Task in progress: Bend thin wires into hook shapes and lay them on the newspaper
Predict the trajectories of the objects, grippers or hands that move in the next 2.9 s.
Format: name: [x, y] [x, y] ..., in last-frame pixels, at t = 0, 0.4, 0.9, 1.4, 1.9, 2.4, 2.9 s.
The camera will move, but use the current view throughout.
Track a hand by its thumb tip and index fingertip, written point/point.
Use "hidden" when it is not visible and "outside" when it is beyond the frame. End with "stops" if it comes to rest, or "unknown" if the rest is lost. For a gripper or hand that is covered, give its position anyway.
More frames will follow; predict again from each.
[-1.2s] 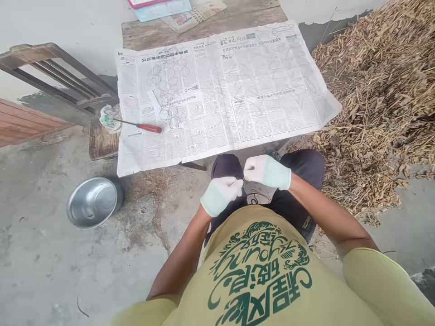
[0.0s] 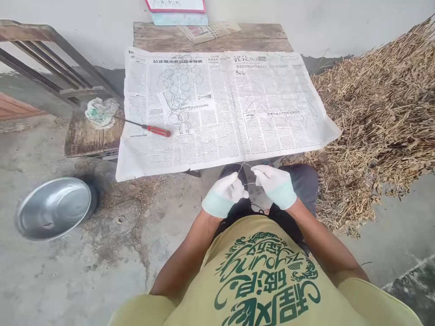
thin metal wire: [247, 176] [233, 173] [241, 171] [251, 168] [260, 173] stops
left hand: [238, 172]/[233, 193] [219, 169]/[219, 190] [230, 163]/[225, 187] [229, 165]/[239, 169] [252, 183]/[251, 187] [244, 185]/[250, 183] [240, 177]/[236, 168]
right hand: [255, 170]/[250, 175] [246, 170]/[242, 170] [251, 176]/[249, 182] [263, 172]/[259, 179] [273, 177]/[270, 185] stops

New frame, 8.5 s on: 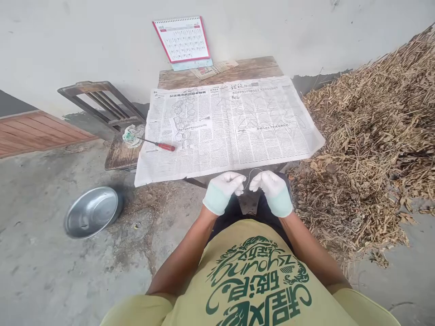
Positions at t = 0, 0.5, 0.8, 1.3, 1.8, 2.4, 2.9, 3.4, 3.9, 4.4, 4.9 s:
thin metal wire: [251, 175] [246, 178] [246, 177] [249, 179] [245, 183] [238, 176] [237, 178] [236, 179] [237, 178] [232, 178] [235, 181]
left hand: [244, 177]/[244, 180] [238, 164]/[239, 172] [224, 165]/[237, 170] [246, 180]/[249, 178] [240, 181]/[241, 186] [237, 178]/[235, 189] [235, 180]/[233, 190] [236, 182]/[238, 190] [242, 188]/[243, 195] [234, 187]/[237, 197] [236, 192]/[239, 206]
right hand: [261, 173]/[254, 181] [255, 176]/[250, 192] [257, 171]/[257, 184] [249, 178]/[252, 188] [250, 177]/[248, 177] [246, 179]/[252, 191] [249, 178]/[257, 193] [249, 175]/[248, 187] [248, 179]/[246, 187] [249, 176]/[247, 183] [249, 183]/[246, 185]

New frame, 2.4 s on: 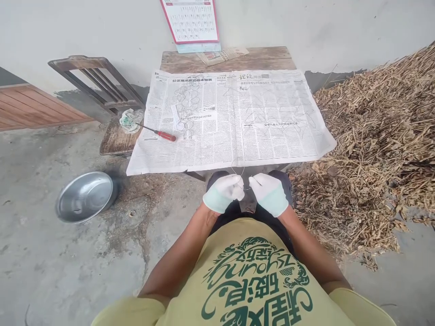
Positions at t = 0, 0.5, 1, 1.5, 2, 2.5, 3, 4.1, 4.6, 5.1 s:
left hand: [242, 176]/[239, 188] [240, 178]/[237, 189] [241, 181]/[241, 189] [247, 187]/[246, 194] [239, 186]/[240, 196] [241, 191]/[241, 205] [241, 190]/[240, 204] [246, 195]/[243, 202] [248, 192]/[246, 198] [248, 190]/[248, 195]
right hand: [251, 178]/[255, 191] [254, 178]/[261, 193] [254, 174]/[252, 187] [253, 178]/[250, 186] [255, 176]/[251, 182] [254, 182]/[250, 184] [254, 181]/[252, 184] [255, 181]/[253, 190] [260, 176]/[252, 180] [268, 177]/[252, 181]

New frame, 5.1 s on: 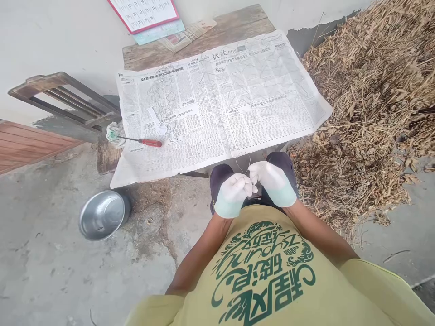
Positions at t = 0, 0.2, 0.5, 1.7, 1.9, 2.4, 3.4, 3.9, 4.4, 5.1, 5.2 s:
thin metal wire: [244, 165] [250, 169] [245, 165] [245, 171] [246, 171] [247, 173] [245, 177] [243, 186] [244, 187] [242, 183] [246, 178]
left hand: [245, 179]/[247, 185] [247, 182]/[247, 188] [244, 176]/[246, 180] [252, 184]/[251, 184] [253, 184]/[251, 185] [250, 181]/[248, 183] [237, 182]/[237, 171] [237, 177]/[239, 178] [241, 171]/[243, 174] [240, 165]/[242, 169] [236, 161]/[240, 162]
right hand: [263, 163]/[248, 169] [292, 142]/[266, 152] [262, 166]/[254, 168] [252, 176]/[256, 188] [251, 177]/[257, 188] [250, 175]/[257, 188] [248, 175]/[255, 186] [243, 189]/[252, 195] [249, 180]/[250, 187] [250, 176]/[247, 182] [254, 174]/[247, 176]

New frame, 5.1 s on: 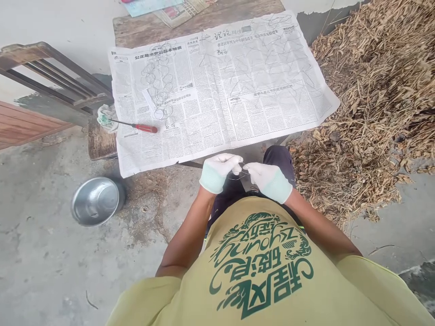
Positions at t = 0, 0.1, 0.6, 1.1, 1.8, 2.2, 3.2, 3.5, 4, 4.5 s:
thin metal wire: [241, 175] [245, 169] [250, 165] [249, 170] [248, 172] [249, 173] [246, 176] [251, 164] stops
left hand: [240, 156]/[242, 160] [237, 152]/[240, 153] [245, 167]/[243, 173] [241, 175]/[239, 183] [240, 185]/[238, 191] [241, 188]/[237, 191] [241, 189]/[240, 194] [233, 164]/[237, 172] [236, 168]/[241, 167] [235, 174]/[234, 177]
right hand: [250, 168]/[246, 174] [254, 166]/[246, 168] [259, 162]/[252, 163] [258, 163]/[252, 165] [257, 164]/[252, 166] [256, 165]/[251, 166] [252, 168]/[245, 170] [261, 158]/[254, 159] [261, 157]/[253, 157] [259, 160]/[251, 160]

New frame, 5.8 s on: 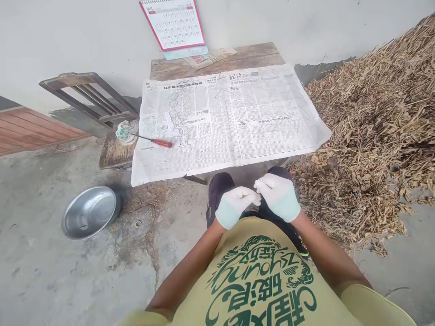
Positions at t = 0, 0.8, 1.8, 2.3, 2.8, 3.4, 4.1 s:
thin metal wire: [258, 191] [251, 189] [252, 186] [248, 185] [243, 183] [235, 175] [243, 176]
left hand: [256, 196]/[257, 201] [241, 189]/[243, 202] [244, 186]/[240, 198] [240, 186]/[241, 177] [236, 185]/[240, 176] [226, 176]/[224, 171] [235, 176]/[232, 171]
right hand: [258, 182]/[255, 192] [261, 186]/[254, 188] [263, 188]/[255, 189] [259, 185]/[252, 185] [252, 183]/[246, 185] [242, 175]/[237, 176] [252, 176]/[245, 177]

